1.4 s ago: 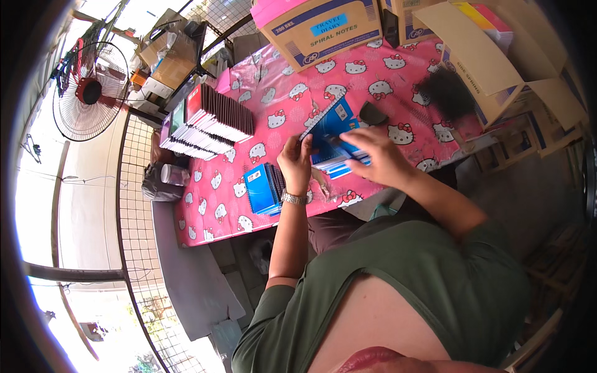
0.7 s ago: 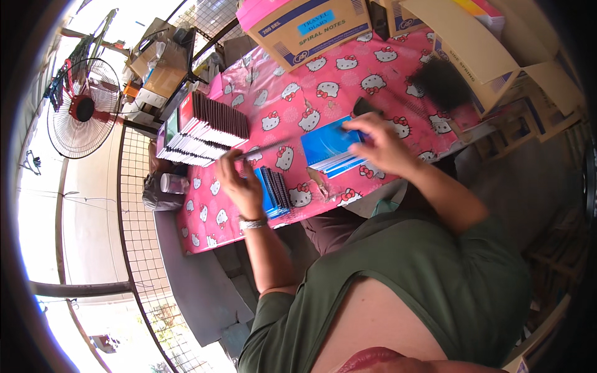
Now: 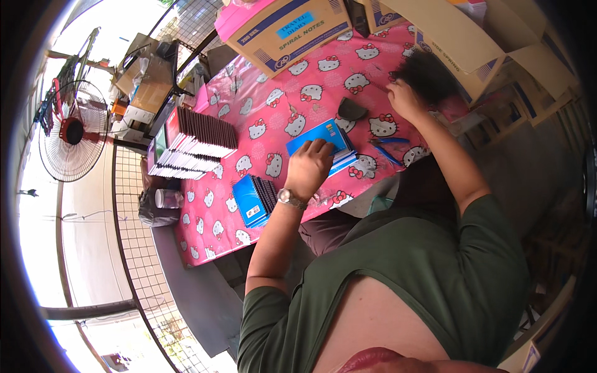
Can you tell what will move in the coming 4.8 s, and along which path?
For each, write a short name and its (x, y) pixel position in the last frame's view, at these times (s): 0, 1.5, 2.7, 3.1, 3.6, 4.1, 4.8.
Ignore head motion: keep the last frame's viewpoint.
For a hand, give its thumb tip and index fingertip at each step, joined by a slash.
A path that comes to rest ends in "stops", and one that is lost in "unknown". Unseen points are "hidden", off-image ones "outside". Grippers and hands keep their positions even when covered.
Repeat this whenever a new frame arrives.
dark green rubber pad: (352, 110) hidden (346, 109) (331, 117) (331, 107) (315, 121) (329, 100)
black spiral coil: hidden (350, 123) (362, 142) (325, 132) (318, 134) (315, 133) (314, 130)
left hand: (333, 159)/(332, 147) (314, 129)/(315, 120) (317, 140)/(306, 132) (324, 138)/(309, 130) (328, 141)/(311, 132) (302, 141)/(293, 132) (302, 139)/(293, 132)
right hand: (391, 90)/(388, 86) (333, 120)/(326, 117) (339, 121)/(349, 106) (348, 115)/(337, 112) (341, 107)/(332, 105) (331, 118)/(322, 117) (339, 107)/(333, 100)

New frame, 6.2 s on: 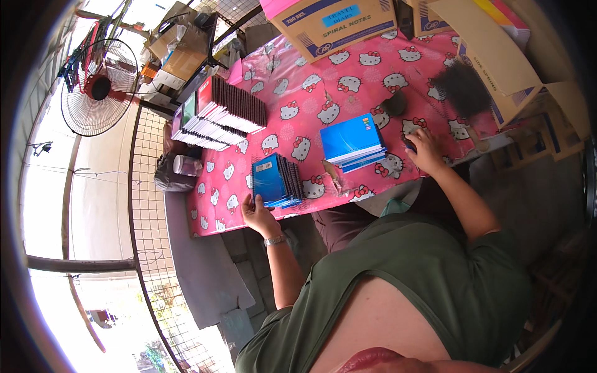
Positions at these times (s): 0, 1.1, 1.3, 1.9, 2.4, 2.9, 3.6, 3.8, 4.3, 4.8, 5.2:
blue-handled pliers: (410, 145) (444, 158) stops
dark green rubber pad: (395, 104) (395, 104) (395, 104) (395, 104) (395, 104) (395, 104) (395, 104) (395, 104) (395, 104) (371, 97) (382, 112)
blue notebook: (350, 138) (348, 130) (347, 128) (340, 130) (342, 130) (343, 131) (344, 133) (342, 132) (338, 133) (331, 139) (343, 135)
black spiral coil: hidden (394, 112) (395, 110) (377, 114) (374, 117) (370, 121) (376, 120) (375, 124) (370, 135) (360, 139) (363, 128)
left hand: (256, 194)/(250, 192) (359, 150)/(364, 143) (356, 146)/(362, 138) (342, 123)/(347, 113) (357, 123)/(355, 117) (359, 123)/(355, 118) (361, 128)/(358, 120) (362, 134)/(361, 122) (359, 137)/(355, 128) (348, 138)/(339, 128) (360, 137)/(351, 125)
right hand: (407, 146)/(408, 136) (391, 112)/(385, 106) (394, 111)/(389, 106) (382, 118)/(373, 107) (375, 117)/(367, 112) (372, 124)/(369, 116) (378, 133)/(369, 119) (375, 134)/(376, 119) (362, 128)/(358, 115) (366, 94)/(351, 95) (371, 109)/(362, 118)

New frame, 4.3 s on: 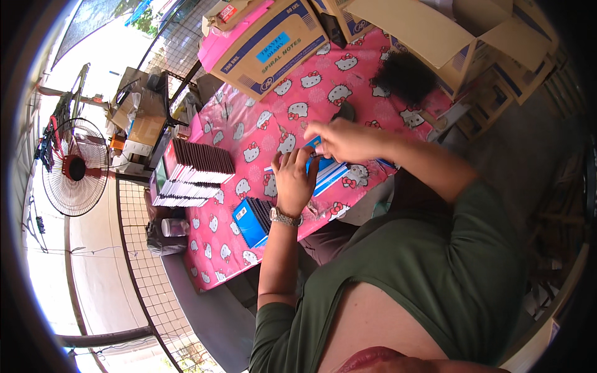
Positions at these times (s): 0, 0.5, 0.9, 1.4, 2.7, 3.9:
blue-handled pliers: (384, 163) (384, 163) (384, 163) (384, 163) (374, 154) (300, 180)
dark green rubber pad: (344, 113) (316, 118) (325, 130) (315, 137) (357, 117) (357, 117)
blue notebook: (300, 159) (296, 166) (306, 159) (310, 160) (302, 147) (294, 144)
black spiral coil: (326, 153) (319, 160) (317, 149) (312, 149) (295, 135) (284, 139)
left hand: (316, 158)/(310, 151) (307, 162)/(296, 156) (318, 158)/(306, 149) (302, 156)/(294, 145) (279, 156)/(279, 157) (285, 162)/(282, 169)
right hand: (316, 149)/(310, 137) (311, 116)/(299, 120) (316, 130)/(313, 140) (310, 144)/(304, 146) (376, 158)/(377, 133) (315, 182)/(306, 158)

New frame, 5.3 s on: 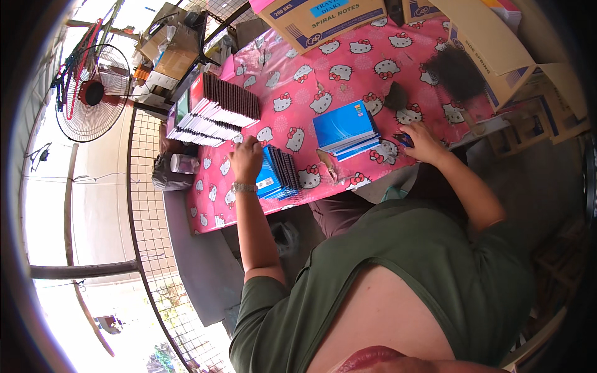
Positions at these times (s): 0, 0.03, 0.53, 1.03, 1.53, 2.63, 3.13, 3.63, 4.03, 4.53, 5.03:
dark green rubber pad: (396, 97) (396, 97) (396, 97) (396, 97) (396, 97) (396, 97) (372, 104) (367, 97) (363, 96) (352, 97) (397, 96)
blue notebook: (342, 124) (342, 124) (342, 119) (346, 117) (337, 114) (339, 121) (336, 120) (341, 120) (343, 121) (349, 125) (353, 109)
black spiral coil: hidden hidden hidden (433, 70) (364, 93) (363, 107) (375, 116) (355, 109) (352, 109) (349, 111) (351, 96)
left hand: (256, 143)/(258, 143) (258, 146)/(259, 144) (356, 139)/(355, 126) (351, 134)/(355, 127) (343, 103)/(345, 94) (352, 111)/(349, 104) (354, 114)/(352, 105) (352, 118)/(342, 108) (355, 120)/(343, 107) (335, 116)/(329, 106) (329, 112)/(327, 105)
right hand: (406, 146)/(403, 127) (405, 144)/(403, 126) (439, 81)/(440, 79) (433, 68)/(428, 60) (370, 96)/(363, 89) (364, 111)/(366, 103) (369, 86)/(369, 75) (373, 100)/(353, 93) (372, 100)/(350, 95) (361, 96)/(338, 93) (395, 107)/(398, 84)

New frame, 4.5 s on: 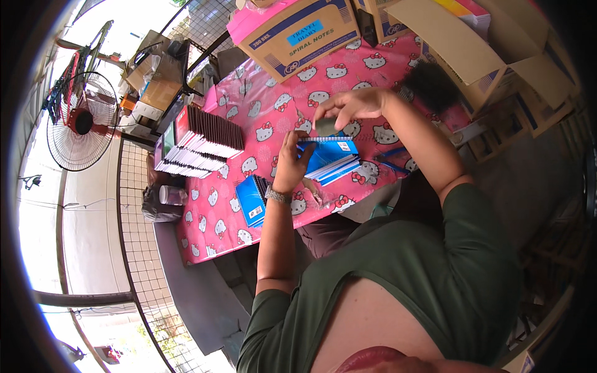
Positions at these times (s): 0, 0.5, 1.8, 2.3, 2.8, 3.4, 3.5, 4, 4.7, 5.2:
blue-handled pliers: (390, 160) (390, 160) (376, 150) (389, 158) stops
dark green rubber pad: (326, 127) (372, 118) (384, 119) (384, 119) (384, 119) (384, 119) (384, 119) (384, 119) (378, 118) (343, 121)
blue notebook: (326, 152) (329, 136) (247, 204) stops
blue notebook: hidden (330, 154) (330, 154) (325, 146) (322, 147) (317, 145) (317, 146) (320, 148) (319, 147) (316, 151)
black spiral coil: (326, 139) (327, 124) (260, 198) hidden hidden hidden hidden hidden hidden hidden
black spiral coil: hidden hidden hidden hidden (368, 100) (342, 123) (342, 125) (340, 133) (339, 138) (325, 143)
left hand: (313, 145)/(306, 135) (308, 141)/(305, 134) (243, 220)/(236, 216) (337, 164)/(337, 152) (331, 160)/(333, 153) (324, 138)/(323, 130) (326, 137)/(324, 130) (331, 139)/(329, 133) (335, 144)/(332, 139) (327, 148)/(318, 139)
right hand: (336, 124)/(314, 123) (371, 128)/(372, 105) (380, 145)/(385, 138) (404, 109)/(402, 100) (367, 107)/(362, 99) (346, 126)/(338, 119) (345, 127)/(337, 121) (339, 137)/(344, 132) (388, 132)/(384, 120) (343, 123)/(334, 125)

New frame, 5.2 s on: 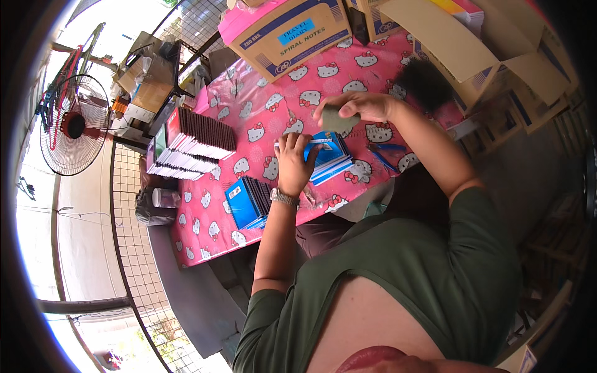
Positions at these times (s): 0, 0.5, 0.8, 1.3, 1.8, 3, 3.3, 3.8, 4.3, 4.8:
blue-handled pliers: (382, 154) (382, 154) (382, 154) (382, 154) (380, 154) (316, 160) (319, 174) (384, 162) stops
dark green rubber pad: (339, 118) (334, 134) (334, 124) (320, 130) (367, 117) stops
blue notebook: (311, 149) (316, 152) (321, 150) (321, 153) (317, 135) (318, 131) (303, 133) (242, 202) stops
black spiral coil: (320, 141) (323, 142) (324, 142) (320, 140) (310, 125) (313, 124) (301, 129) (253, 197) (253, 195) hidden
black spiral coil: hidden hidden hidden hidden hidden hidden hidden hidden (405, 89) (361, 115)
left hand: (321, 146)/(313, 137) (327, 149)/(316, 137) (318, 146)/(308, 135) (309, 144)/(302, 137) (297, 144)/(296, 141) (298, 148)/(296, 143) (287, 156)/(284, 151) (235, 186)/(234, 178) (241, 202)/(233, 194) (327, 162)/(330, 155)
right hand: (338, 120)/(329, 123) (340, 133)/(334, 130) (331, 130)/(323, 132) (321, 130)/(322, 132) (377, 159)/(382, 131) (323, 168)/(314, 145) (318, 175)/(310, 164) (380, 141)/(380, 125) (407, 92)/(407, 86) (365, 115)/(359, 110)

